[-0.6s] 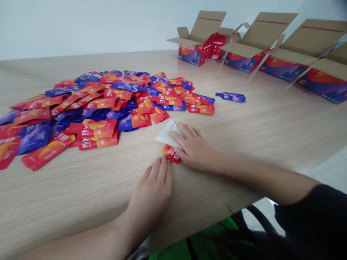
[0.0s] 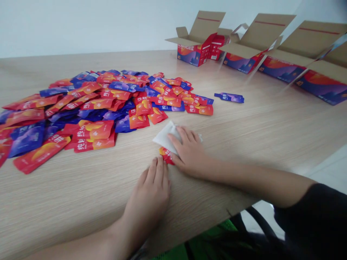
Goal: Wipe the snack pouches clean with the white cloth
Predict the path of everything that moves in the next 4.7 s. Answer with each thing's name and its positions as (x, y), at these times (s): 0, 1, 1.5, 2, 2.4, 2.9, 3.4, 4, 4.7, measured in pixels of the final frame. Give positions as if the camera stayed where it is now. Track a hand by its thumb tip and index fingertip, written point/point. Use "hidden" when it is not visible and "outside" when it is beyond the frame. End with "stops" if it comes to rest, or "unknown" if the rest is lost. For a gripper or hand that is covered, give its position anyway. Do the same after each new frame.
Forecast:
white cloth: (171, 137) (165, 144) (170, 142) (171, 142) (168, 145) (178, 136) (176, 137) (170, 141) (166, 146)
red snack pouch: (172, 152) (177, 145) (174, 150) (175, 151) (175, 151) (176, 151) (175, 151) (173, 152) (180, 146)
right hand: (170, 155)/(168, 137) (167, 160)/(162, 144) (171, 157)/(167, 139) (171, 157)/(165, 139) (169, 160)/(163, 143) (173, 153)/(170, 136) (171, 153)/(169, 137) (170, 156)/(165, 139) (169, 160)/(162, 144)

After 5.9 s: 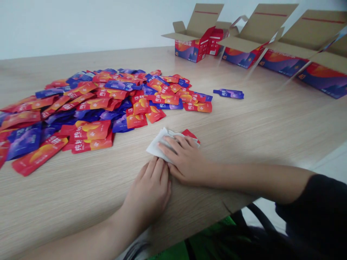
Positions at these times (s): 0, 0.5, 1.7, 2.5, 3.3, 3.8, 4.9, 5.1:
white cloth: (165, 144) (169, 140) (172, 135) (168, 144) (166, 144) (167, 142) (173, 135) (168, 138)
red snack pouch: (179, 145) (176, 146) (172, 151) (177, 143) (177, 143) (177, 142) (173, 147) (175, 142)
right hand: (170, 159)/(163, 140) (171, 155)/(166, 137) (173, 153)/(166, 136) (170, 166)/(168, 141) (169, 163)/(167, 140) (170, 159)/(167, 138) (172, 153)/(170, 135) (171, 154)/(168, 136)

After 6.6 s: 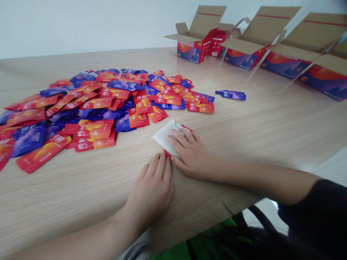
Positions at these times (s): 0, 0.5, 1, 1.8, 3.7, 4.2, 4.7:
white cloth: (172, 138) (168, 141) (171, 137) (186, 120) (193, 125) stops
red snack pouch: (177, 142) (178, 141) (176, 143) (171, 143) (231, 88) (212, 79) (216, 80)
left hand: (170, 177)/(170, 160) (171, 177)/(171, 160) (171, 177)/(170, 160) (162, 154)/(156, 147) (165, 156)/(166, 158) unknown
right hand: (174, 155)/(170, 136) (173, 158)/(167, 139) (175, 155)/(170, 136) (183, 130)/(182, 125) (226, 91)/(226, 92) (211, 81)/(215, 76) (200, 95)/(201, 93)

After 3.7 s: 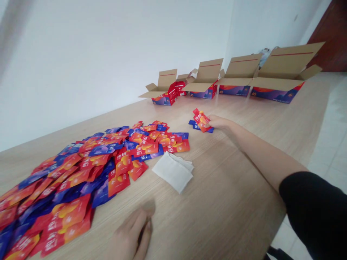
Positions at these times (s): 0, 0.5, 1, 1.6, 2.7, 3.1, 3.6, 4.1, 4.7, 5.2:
white cloth: (173, 171) (173, 171) (173, 171) (173, 171) (173, 171) (174, 173) (174, 162) (148, 204) (157, 191) (144, 215)
red snack pouch: (202, 120) (185, 116) stops
blue snack pouch: (179, 136) (179, 136) (180, 138) (185, 133) (148, 230) (144, 228) (147, 219) (144, 222) (145, 219) (152, 205)
right hand: (200, 123)/(200, 123) (185, 118)/(187, 113) (179, 133)/(180, 130) (188, 133)/(192, 134) (176, 147)/(173, 140) (174, 160)/(172, 149) (183, 169)/(172, 158) (152, 232)/(144, 209) (156, 223)/(150, 197) (150, 240)/(140, 210)

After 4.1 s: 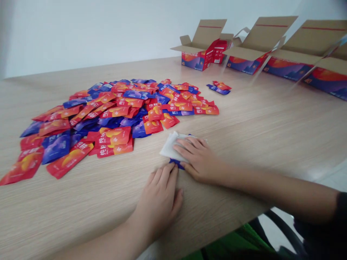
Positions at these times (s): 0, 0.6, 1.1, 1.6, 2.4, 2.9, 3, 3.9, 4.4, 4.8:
white cloth: (178, 147) (187, 139) (174, 153) (180, 143) (182, 142) (191, 137) (189, 141) (176, 149) (178, 144) (178, 144)
blue snack pouch: (181, 155) (182, 155) (187, 147) (181, 156) (183, 155) (185, 155) (183, 156) (189, 146) (184, 150) (183, 151)
right hand: (182, 164)/(174, 149) (185, 160)/(180, 142) (180, 169)/(172, 148) (184, 163)/(177, 146) (184, 161)/(178, 144) (188, 156)/(185, 138) (185, 162)/(180, 144) (179, 165)/(174, 148) (181, 161)/(175, 145) (182, 161)/(176, 145)

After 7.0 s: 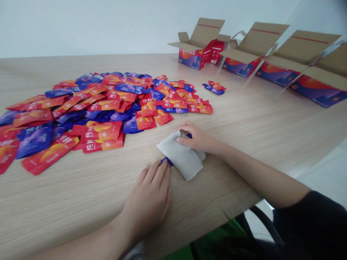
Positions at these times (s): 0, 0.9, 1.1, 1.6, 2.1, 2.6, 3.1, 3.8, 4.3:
white cloth: (182, 154) (184, 153) (184, 155) (178, 157) (169, 158) (170, 153) (170, 154) (169, 153) (172, 160)
blue snack pouch: (171, 158) (182, 153) (182, 154) (191, 150) (201, 145) (201, 145) (201, 145) (201, 145) hidden
left hand: (168, 186)/(172, 167) (168, 186)/(171, 167) (168, 186)/(172, 167) (175, 184)/(178, 171) (168, 161)/(166, 151) (158, 157)/(161, 158) (154, 151)/(157, 161) (157, 156)/(160, 152) (160, 162)/(162, 155)
right hand: (179, 139)/(175, 134) (186, 140)/(174, 132) (191, 147)/(177, 133) (183, 172)/(165, 134) (174, 160)/(172, 160) (173, 171)/(159, 168) (173, 180)/(160, 172) (187, 142)/(191, 137) (185, 135)/(189, 131)

